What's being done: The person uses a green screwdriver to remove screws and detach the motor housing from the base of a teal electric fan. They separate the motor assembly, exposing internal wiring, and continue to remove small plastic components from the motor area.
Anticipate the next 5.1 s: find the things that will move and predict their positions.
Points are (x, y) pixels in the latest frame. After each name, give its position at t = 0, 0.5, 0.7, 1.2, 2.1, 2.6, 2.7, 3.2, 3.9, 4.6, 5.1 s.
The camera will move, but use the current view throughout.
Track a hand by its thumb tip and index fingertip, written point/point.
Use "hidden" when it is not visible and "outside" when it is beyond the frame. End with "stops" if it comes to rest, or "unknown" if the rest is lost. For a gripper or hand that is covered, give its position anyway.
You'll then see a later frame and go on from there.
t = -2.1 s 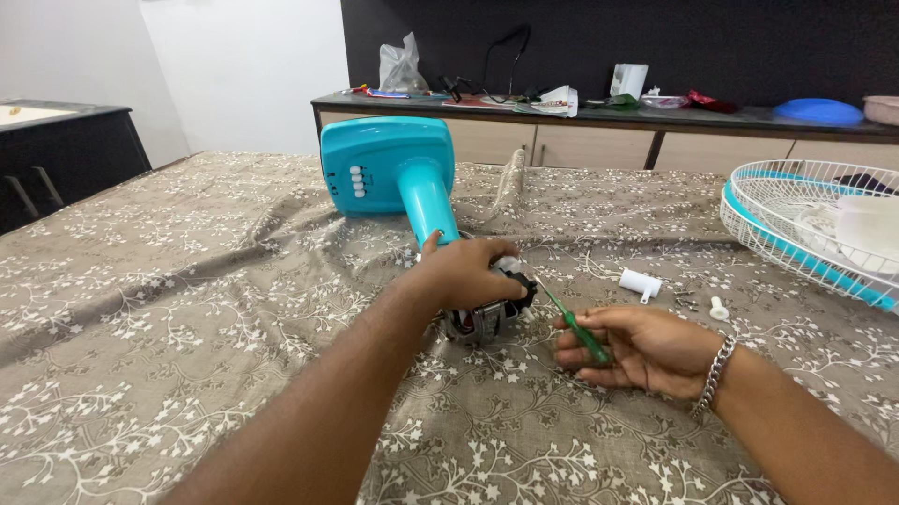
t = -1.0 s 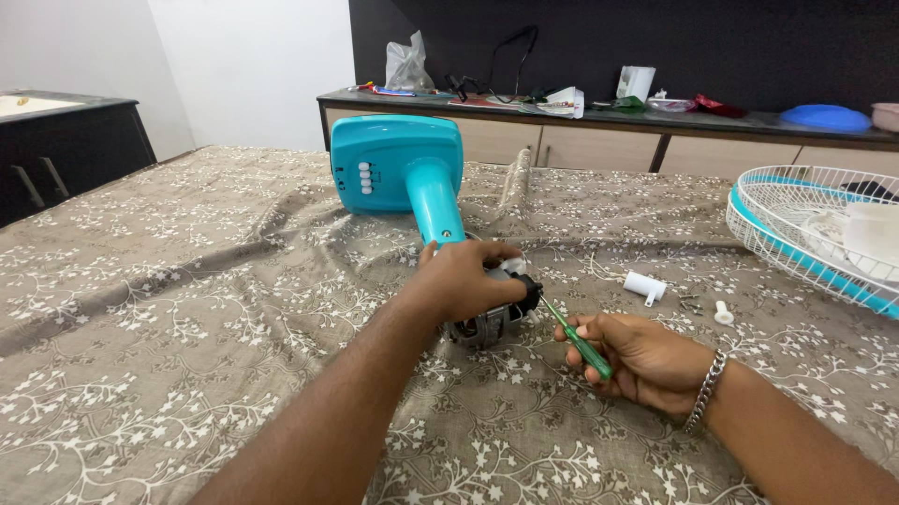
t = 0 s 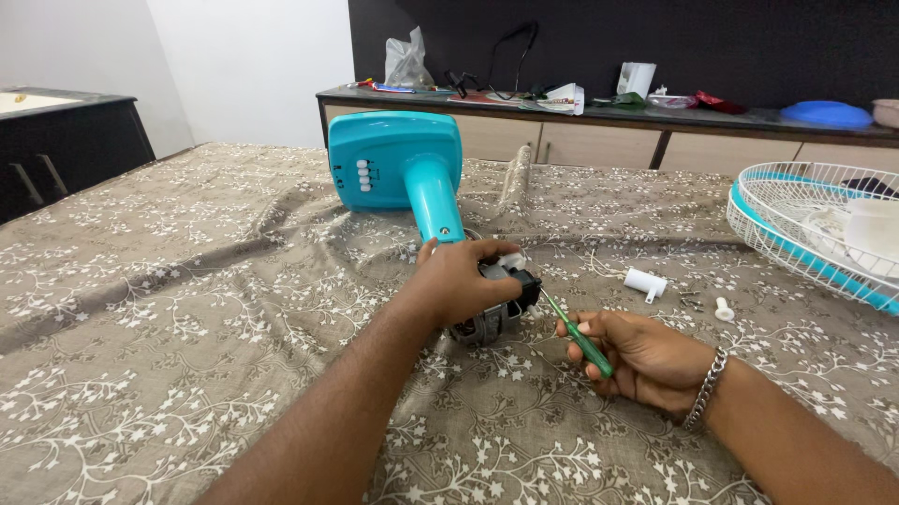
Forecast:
green screwdriver: (580, 338) (580, 337) (581, 338) (581, 344) (566, 330) (572, 321) (574, 310) (559, 303) (554, 296) (548, 292) (580, 335)
right hand: (589, 312)/(566, 332) (588, 315)/(566, 333) (585, 317)/(566, 336) (586, 317)/(566, 339) (570, 317)/(555, 329) (565, 306)/(539, 313) (562, 309)/(557, 307) (557, 291)/(545, 318) (559, 293)/(555, 312) (557, 306)/(566, 318) (545, 302)/(536, 322)

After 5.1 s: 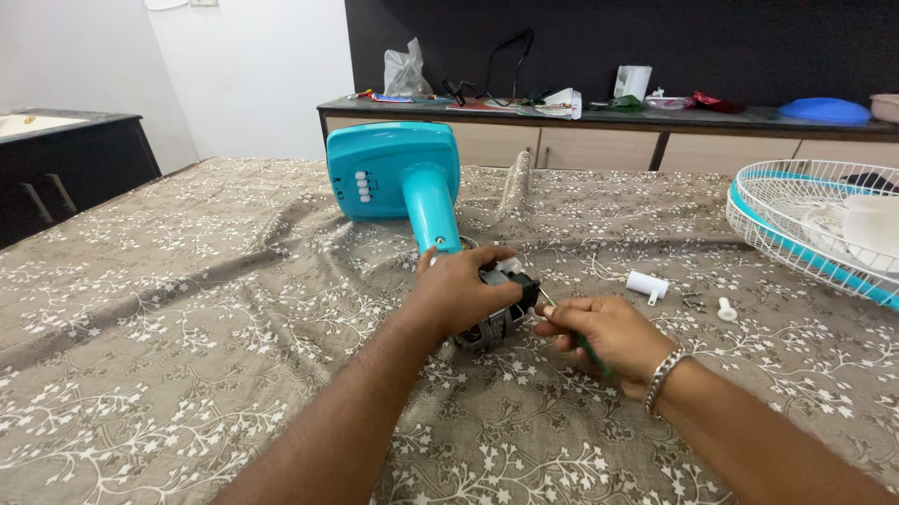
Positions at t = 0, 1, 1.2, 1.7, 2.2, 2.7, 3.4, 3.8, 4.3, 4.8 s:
green screwdriver: (583, 341) (573, 327) (582, 334) (576, 336) (583, 333) (579, 331) (578, 344) (550, 301) (569, 328) (589, 345)
right hand: (547, 308)/(539, 329) (553, 303)/(542, 302) (554, 306)/(547, 295) (545, 303)/(544, 314) (559, 297)/(546, 310) (555, 303)/(554, 308) (545, 313)/(561, 305) (545, 311)/(563, 299) (547, 298)/(547, 312) (555, 312)/(542, 321)

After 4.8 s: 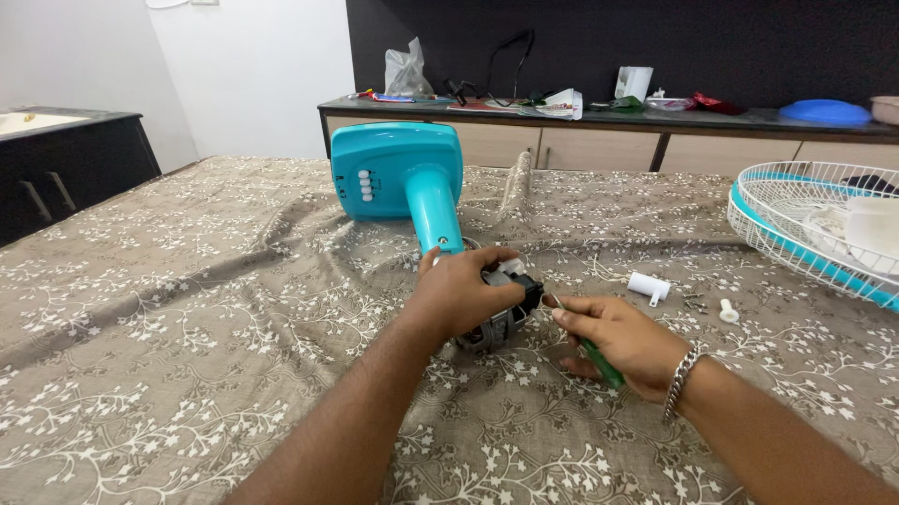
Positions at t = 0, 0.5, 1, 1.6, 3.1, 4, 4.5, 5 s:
green screwdriver: (590, 348) (584, 345) (576, 331) (574, 330) (573, 311) (576, 323) (587, 324) (585, 331)
left hand: (519, 296)/(512, 256) (519, 297)/(512, 257) (518, 297)/(511, 256) (517, 296)/(512, 254) (520, 297)/(512, 258) (535, 300)/(513, 258) (546, 302)/(509, 257) (535, 300)/(511, 257)
right hand: (556, 315)/(543, 324) (558, 310)/(544, 320) (566, 307)/(556, 333) (563, 305)/(542, 315) (562, 283)/(560, 310) (552, 291)/(551, 307) (569, 289)/(560, 309) (568, 307)/(561, 337)

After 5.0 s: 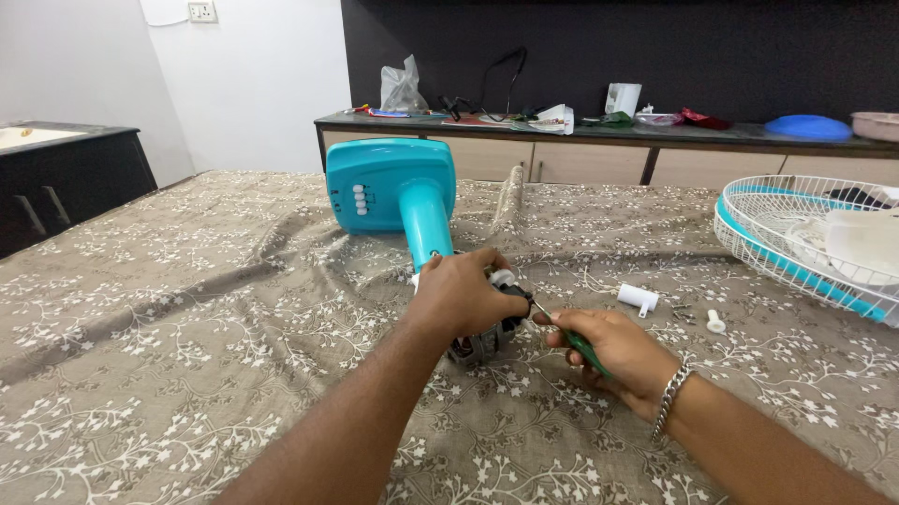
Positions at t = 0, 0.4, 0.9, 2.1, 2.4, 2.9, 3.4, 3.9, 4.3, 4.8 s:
green screwdriver: (575, 339) (573, 338) (549, 313) (542, 311) (538, 301) (537, 301) (536, 305) (549, 286) (582, 358) (582, 338)
left hand: (525, 310)/(502, 268) (532, 314)/(502, 268) (522, 307)/(501, 268) (524, 304)/(496, 264) (523, 306)/(496, 266) (522, 304)/(496, 265) (525, 305)/(497, 264) (523, 305)/(499, 264) (515, 303)/(493, 265) (502, 286)/(492, 259)
right hand: (558, 316)/(551, 346) (555, 313)/(555, 341) (545, 321)/(541, 316) (535, 304)/(535, 305) (543, 306)/(532, 313) (543, 307)/(537, 317) (541, 306)/(553, 333) (541, 303)/(548, 291) (567, 308)/(553, 311) (539, 298)/(539, 304)

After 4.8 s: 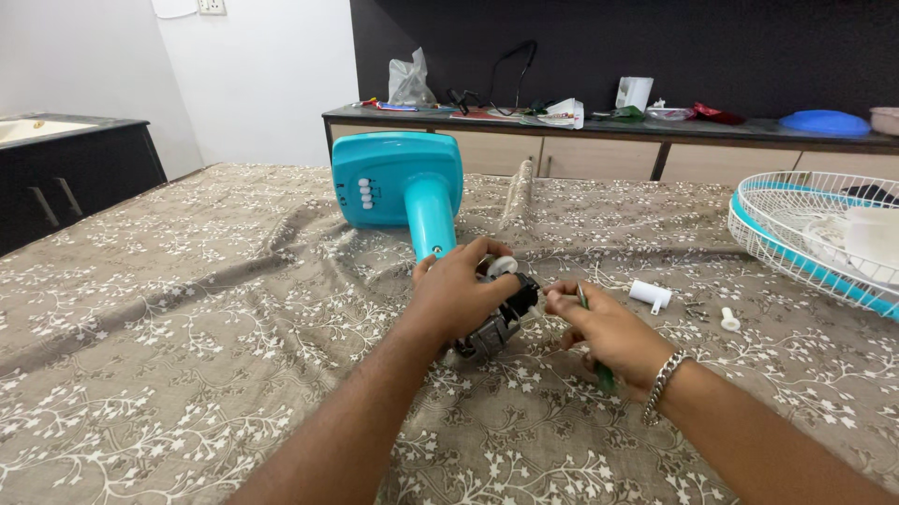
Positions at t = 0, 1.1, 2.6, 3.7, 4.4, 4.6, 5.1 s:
green screwdriver: (593, 337) (555, 372) (580, 309) (576, 347) (573, 343) (574, 343) (551, 306)
left hand: (513, 283)/(503, 256) (510, 266)/(507, 256) (531, 315)/(511, 269) (521, 310)/(503, 260) stops
right hand: (550, 296)/(550, 301) (519, 290)/(515, 312) (586, 298)/(575, 315) (569, 320)/(550, 337) (568, 317)/(553, 337) (564, 314)/(551, 336) (555, 311)/(551, 330)

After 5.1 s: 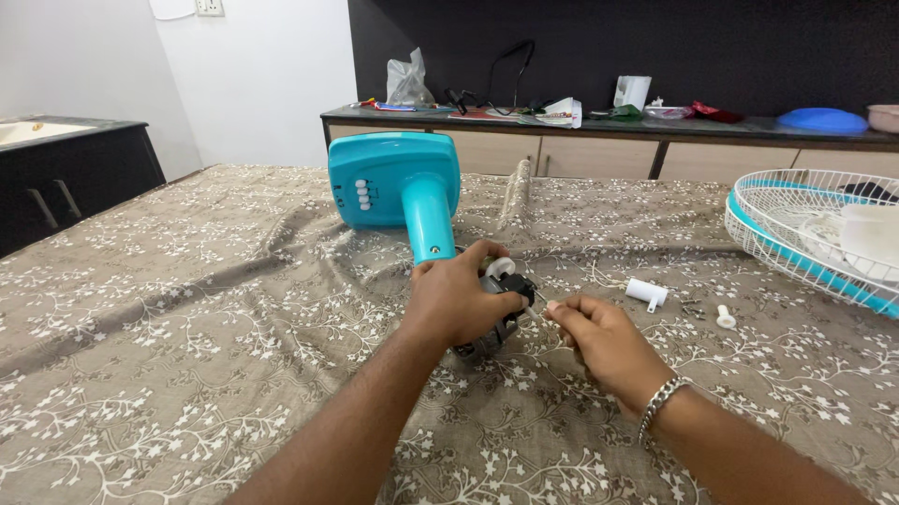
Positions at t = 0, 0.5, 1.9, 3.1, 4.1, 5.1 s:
green screwdriver: (549, 303) (546, 299) (567, 335) (548, 305) (546, 266) (544, 264)
left hand: (520, 305)/(500, 256) (519, 304)/(499, 258) (520, 302)/(500, 254) (522, 306)/(521, 281) (529, 304)/(520, 268) (536, 301)/(520, 281)
right hand: (553, 308)/(550, 327) (550, 309)/(546, 316) (559, 310)/(538, 322) (553, 314)/(544, 305) (552, 273)/(550, 271) (545, 309)/(552, 278)

